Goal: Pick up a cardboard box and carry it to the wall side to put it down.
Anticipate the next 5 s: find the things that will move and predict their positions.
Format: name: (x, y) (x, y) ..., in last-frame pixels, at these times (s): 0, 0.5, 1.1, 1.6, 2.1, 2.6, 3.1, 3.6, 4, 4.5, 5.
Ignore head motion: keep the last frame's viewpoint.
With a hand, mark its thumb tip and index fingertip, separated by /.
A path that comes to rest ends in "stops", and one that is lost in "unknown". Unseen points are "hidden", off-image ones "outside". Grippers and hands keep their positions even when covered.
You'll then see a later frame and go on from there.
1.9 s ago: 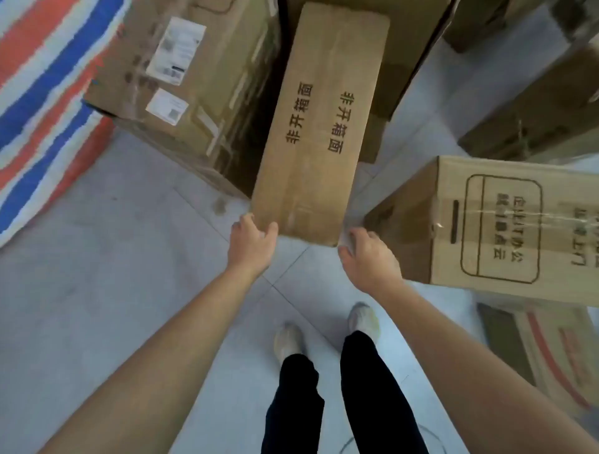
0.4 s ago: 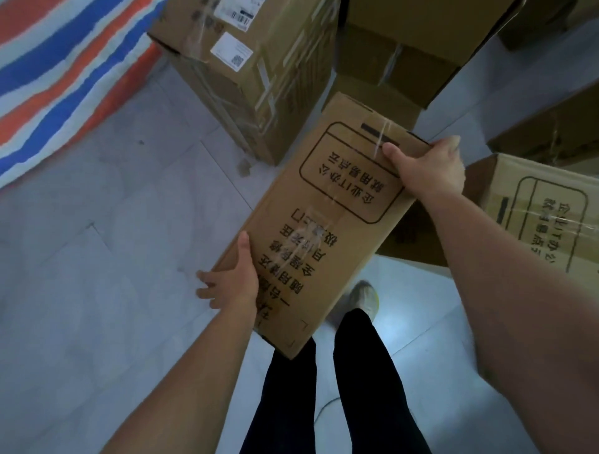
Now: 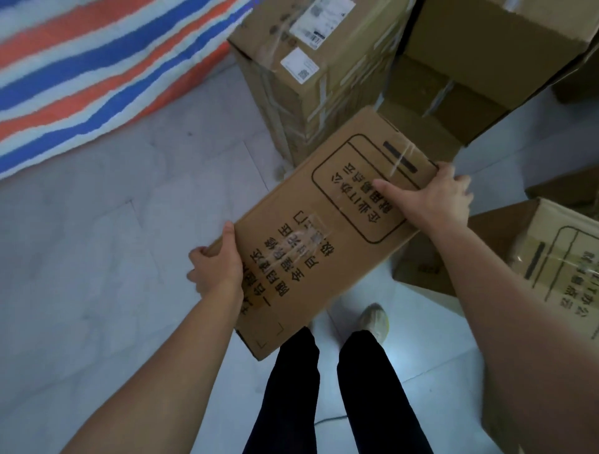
printed cardboard box: (320, 229) outside hidden hidden hidden hidden hidden hidden outside outside outside
left hand: (227, 220)/(206, 247) outside unknown
right hand: (376, 179)/(437, 164) outside/(51, 65) unknown

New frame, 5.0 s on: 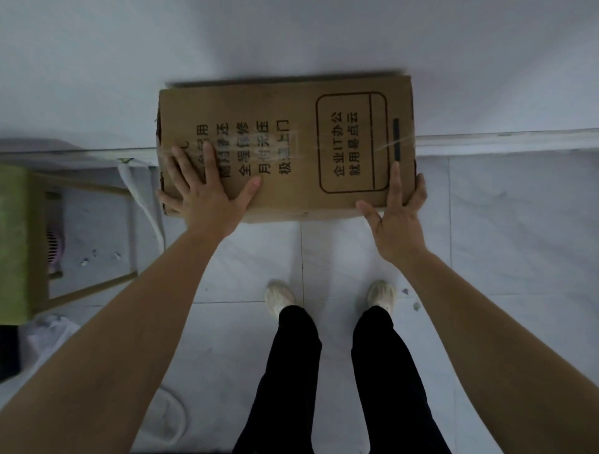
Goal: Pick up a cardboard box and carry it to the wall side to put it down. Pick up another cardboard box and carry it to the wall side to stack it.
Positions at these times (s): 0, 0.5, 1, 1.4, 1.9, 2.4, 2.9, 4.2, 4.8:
left hand: (254, 177)/(204, 145) (280, 87)/(268, 161) unknown
right hand: (359, 203)/(397, 163) (484, 98)/(475, 86) unknown

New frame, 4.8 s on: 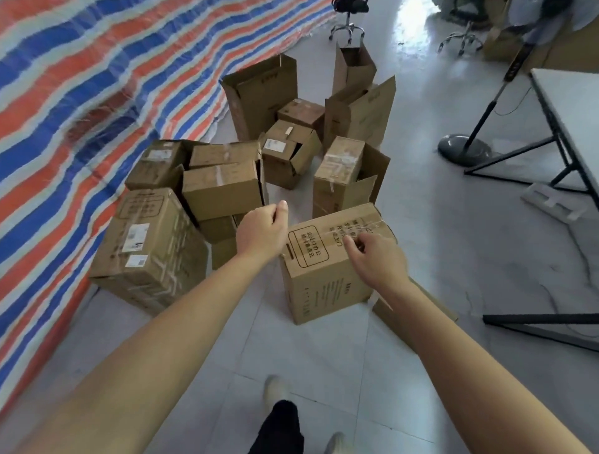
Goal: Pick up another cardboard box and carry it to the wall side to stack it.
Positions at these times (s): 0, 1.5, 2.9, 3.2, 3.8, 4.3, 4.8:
printed cardboard box: (332, 262) (300, 226) hidden hidden hidden hidden hidden
left hand: (280, 200)/(275, 230) (284, 205)/(269, 217) unknown
right hand: (345, 234)/(351, 256) (302, 209)/(322, 196) unknown

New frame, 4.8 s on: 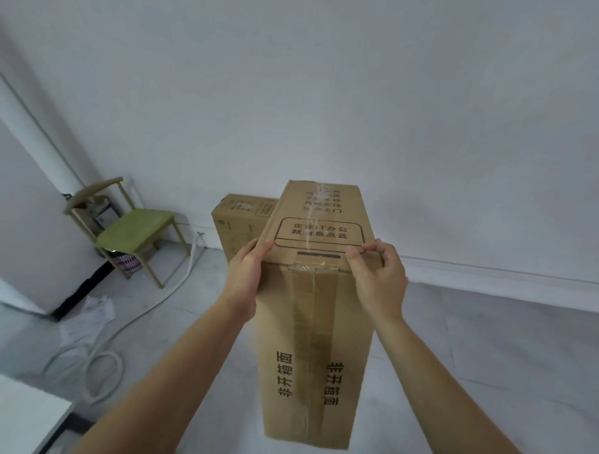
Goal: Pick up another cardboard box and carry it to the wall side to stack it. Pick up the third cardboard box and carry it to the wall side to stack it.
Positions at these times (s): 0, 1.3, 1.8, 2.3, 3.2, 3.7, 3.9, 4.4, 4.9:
printed cardboard box: (314, 300) (216, 201) (224, 222) (226, 229) (231, 231) (231, 231) (231, 231) hidden hidden
left hand: (272, 238)/(279, 237) (203, 219)/(213, 221) (224, 232)/(222, 240) (214, 234)/(201, 251) (233, 188)/(232, 194) (285, 82)/(271, 98) (329, 64)/(310, 87) outside unknown
right hand: (349, 248)/(359, 249) (234, 219)/(238, 217) (248, 241)/(264, 229) (246, 246)/(272, 245) (268, 189)/(275, 192) (326, 98)/(327, 116) (378, 97)/(380, 120) outside unknown

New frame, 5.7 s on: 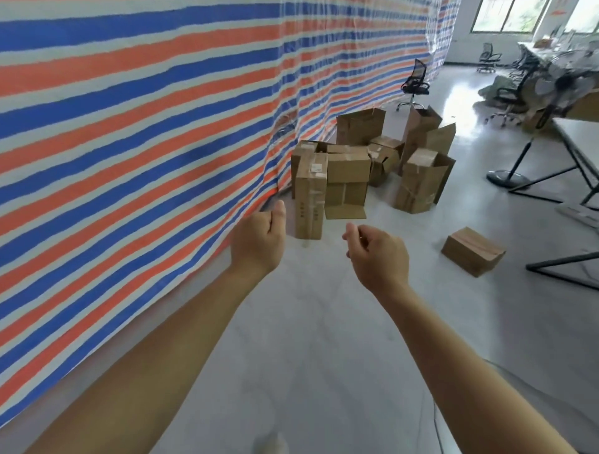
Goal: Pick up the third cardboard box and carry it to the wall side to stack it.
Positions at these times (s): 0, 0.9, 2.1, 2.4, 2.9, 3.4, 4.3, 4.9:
cardboard box with white shipping labels: (311, 195) (311, 195) (309, 191) (308, 209) (310, 210) (307, 214) (205, 189) (170, 226)
left hand: (285, 204)/(273, 196) (349, 119)/(347, 130) (309, 143)/(313, 140) (305, 164)/(301, 173) (305, 165)/(300, 184) (298, 171)/(295, 185) (245, 119)/(245, 139) (264, 119)/(260, 157)
right hand: (350, 221)/(353, 245) (380, 128)/(384, 139) (333, 133)/(332, 135) (322, 145)/(323, 147) (314, 159)/(319, 152) (312, 156)/(323, 154) (248, 105)/(240, 118) (218, 112)/(197, 127)

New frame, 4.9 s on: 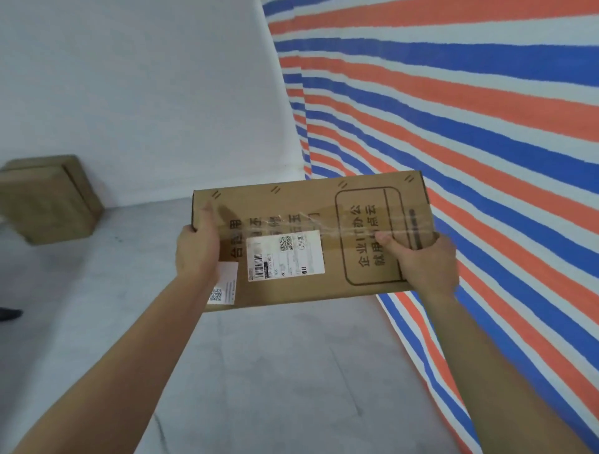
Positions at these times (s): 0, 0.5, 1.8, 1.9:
cardboard box with white shipping labels: (314, 241) (243, 173) (64, 124) (48, 124)
left hand: (202, 198)/(208, 226) (173, 144)/(173, 168) (4, 114)/(6, 128) outside
right hand: (379, 229)/(409, 235) (283, 161)/(305, 168) (90, 114)/(115, 125) (75, 114)/(100, 124)

